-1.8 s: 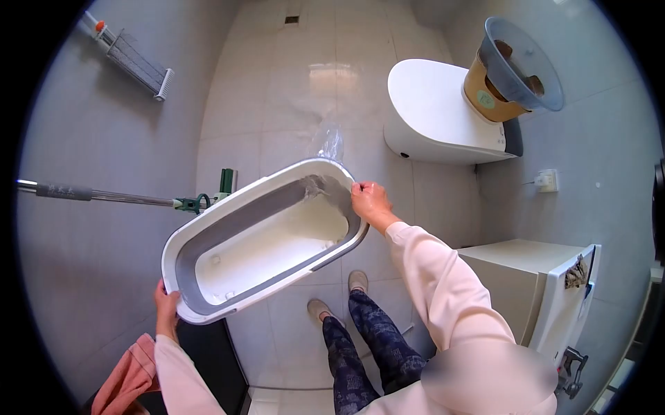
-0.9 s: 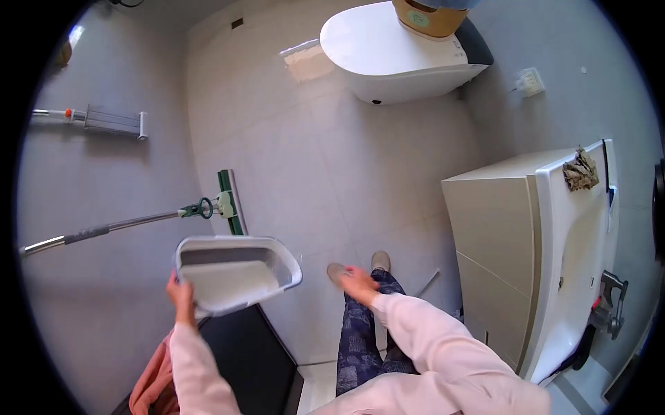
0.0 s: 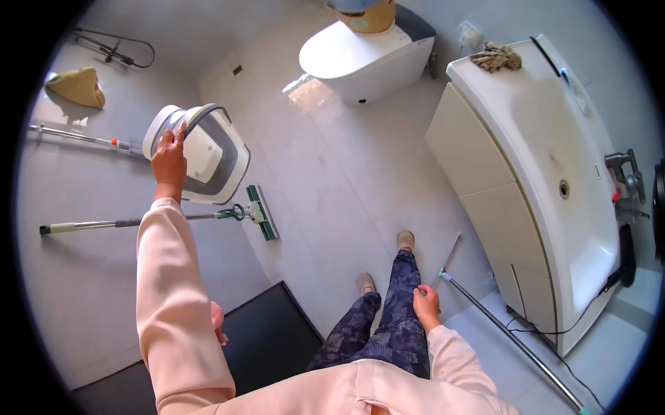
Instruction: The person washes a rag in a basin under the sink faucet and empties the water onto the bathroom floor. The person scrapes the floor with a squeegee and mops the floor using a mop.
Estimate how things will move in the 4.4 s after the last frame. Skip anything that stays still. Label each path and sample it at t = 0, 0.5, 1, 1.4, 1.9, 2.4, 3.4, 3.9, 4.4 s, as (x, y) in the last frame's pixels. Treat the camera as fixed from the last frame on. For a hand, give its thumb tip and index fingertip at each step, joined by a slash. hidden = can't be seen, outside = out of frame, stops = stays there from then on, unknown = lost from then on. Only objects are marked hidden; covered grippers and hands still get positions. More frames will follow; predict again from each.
white and grey collapsible bucket: (199, 156) (159, 181) (202, 235) (249, 223) (271, 163) (257, 104) (297, 35) stops
translucent blue basin: (353, 4) (353, 4) (353, 4) (353, 4) (353, 4) (353, 4) (353, 4) (353, 4) outside
left hand: (170, 148)/(183, 122) (108, 176)/(109, 147) (138, 229)/(132, 206) (176, 218)/(171, 201) (196, 179)/(194, 163) (175, 134)/(175, 121) (281, 54)/(280, 58) (280, 48)/(279, 51) (283, 43)/(282, 45)
right hand: (416, 289)/(421, 287) (442, 321)/(446, 317) (446, 329)/(448, 325) (438, 325)/(441, 320) (452, 271)/(454, 270) (382, 134)/(390, 141) (307, 54)/(303, 64) outside outside

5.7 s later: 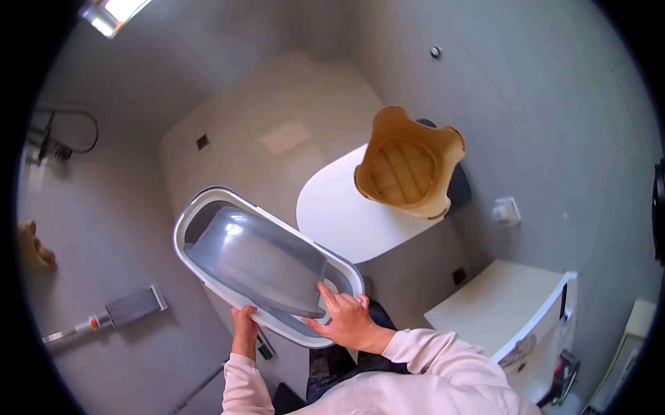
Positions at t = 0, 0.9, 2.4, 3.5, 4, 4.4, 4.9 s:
white and grey collapsible bucket: (268, 270) (338, 229) (358, 257) (373, 275) stops
translucent blue basin: (258, 259) (335, 190) stops
steel squeegee with mint grip: outside outside outside outside outside outside (353, 408)
left hand: (252, 308)/(246, 299) (314, 251)/(310, 244) (323, 252)/(329, 249) (396, 402)/(398, 396) outside unknown
right hand: (315, 318)/(327, 284) (362, 350)/(374, 344) outside outside outside unknown

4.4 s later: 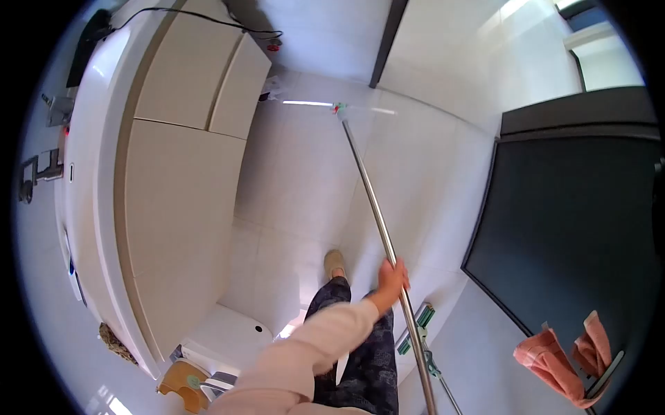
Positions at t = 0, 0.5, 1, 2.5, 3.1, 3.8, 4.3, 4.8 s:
steel squeegee with mint grip: (402, 265) (371, 277) (379, 373) (369, 380) (311, 314) (353, 360) (297, 354) (380, 401)

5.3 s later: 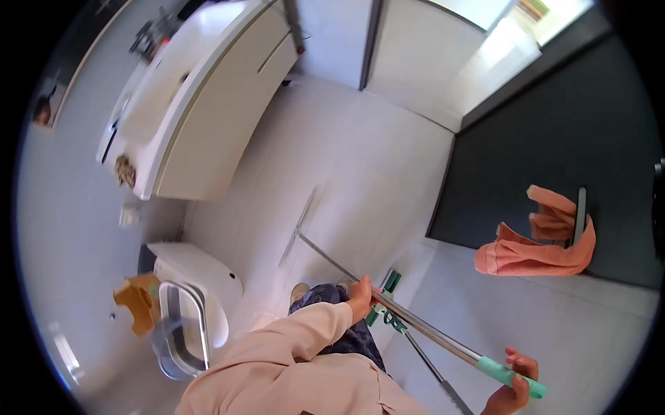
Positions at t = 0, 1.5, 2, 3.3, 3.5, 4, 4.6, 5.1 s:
steel squeegee with mint grip: (387, 304) (468, 205) (454, 208) (305, 277) (302, 313) (256, 411) (215, 370) (228, 285)
left hand: (372, 278)/(372, 281) (447, 197)/(447, 201) (440, 194)/(439, 194) (324, 229)/(321, 230) (315, 268)/(313, 268) (276, 377)/(275, 376) (255, 335)/(253, 333) (262, 240)/(257, 236)
right hand: (520, 378)/(517, 360) (527, 330)/(513, 335) (478, 289)/(468, 291) (280, 379)/(273, 377) (265, 412)/(261, 408) outside outside (187, 346)/(189, 340)

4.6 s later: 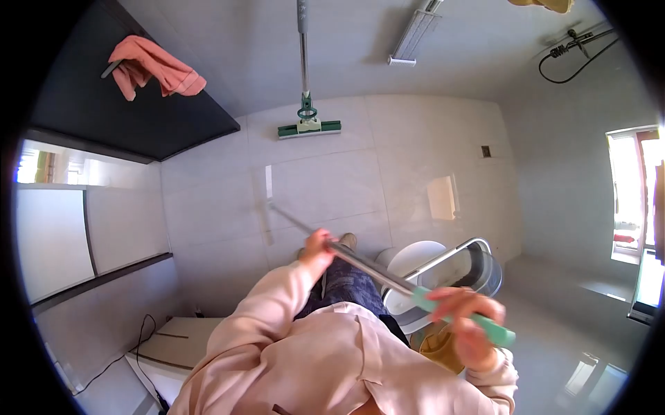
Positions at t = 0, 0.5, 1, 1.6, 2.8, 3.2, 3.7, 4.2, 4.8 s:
steel squeegee with mint grip: (351, 257) (281, 278) (421, 237) (436, 143) (416, 50) (348, 36) (296, 103) (418, 111) (499, 108)
green sponge mop: (303, 41) (303, 41) (303, 41) (303, 41) (278, 21) stops
left hand: (337, 228)/(336, 230) (262, 266)/(260, 272) (405, 214)/(404, 218) (399, 140)/(390, 138) (292, 7)/(283, 7) (314, 119)/(320, 139) (284, 130)/(282, 132) (380, 134)/(380, 137) (465, 123)/(466, 125)
right hand: (477, 324)/(472, 328) (310, 301)/(305, 302) (516, 303)/(510, 310) (586, 188)/(574, 207) (505, 47)/(493, 69) (457, 4)/(447, 29) (371, 33)/(372, 53) (527, 72)/(529, 85) (601, 109)/(599, 112)

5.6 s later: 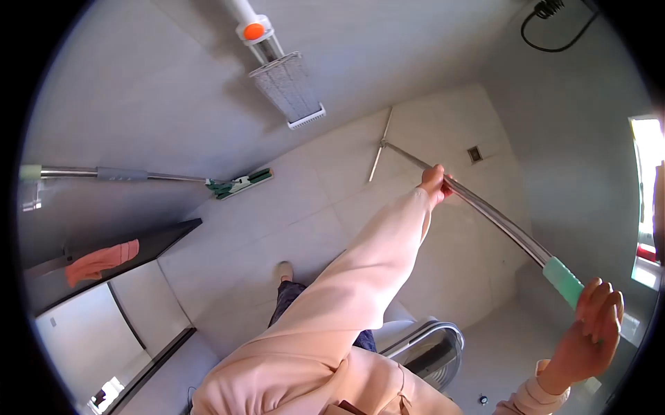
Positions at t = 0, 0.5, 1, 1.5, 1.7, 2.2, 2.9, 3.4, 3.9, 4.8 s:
steel squeegee with mint grip: (473, 200) (434, 271) (497, 252) (478, 261) (465, 302) outside (269, 414) (284, 405) (275, 411) (284, 400)
left hand: (442, 170)/(443, 171) (388, 234)/(386, 238) (463, 218)/(460, 220) (455, 224)/(451, 228) (445, 249)/(441, 251) (287, 373)/(285, 372) (279, 396)/(279, 394) (297, 394)/(297, 393) (287, 391)/(287, 391) (298, 386)/(297, 386)
right hand: (613, 311)/(607, 325) (591, 324)/(575, 336) (605, 352)/(592, 363) (520, 413)/outside outside unknown

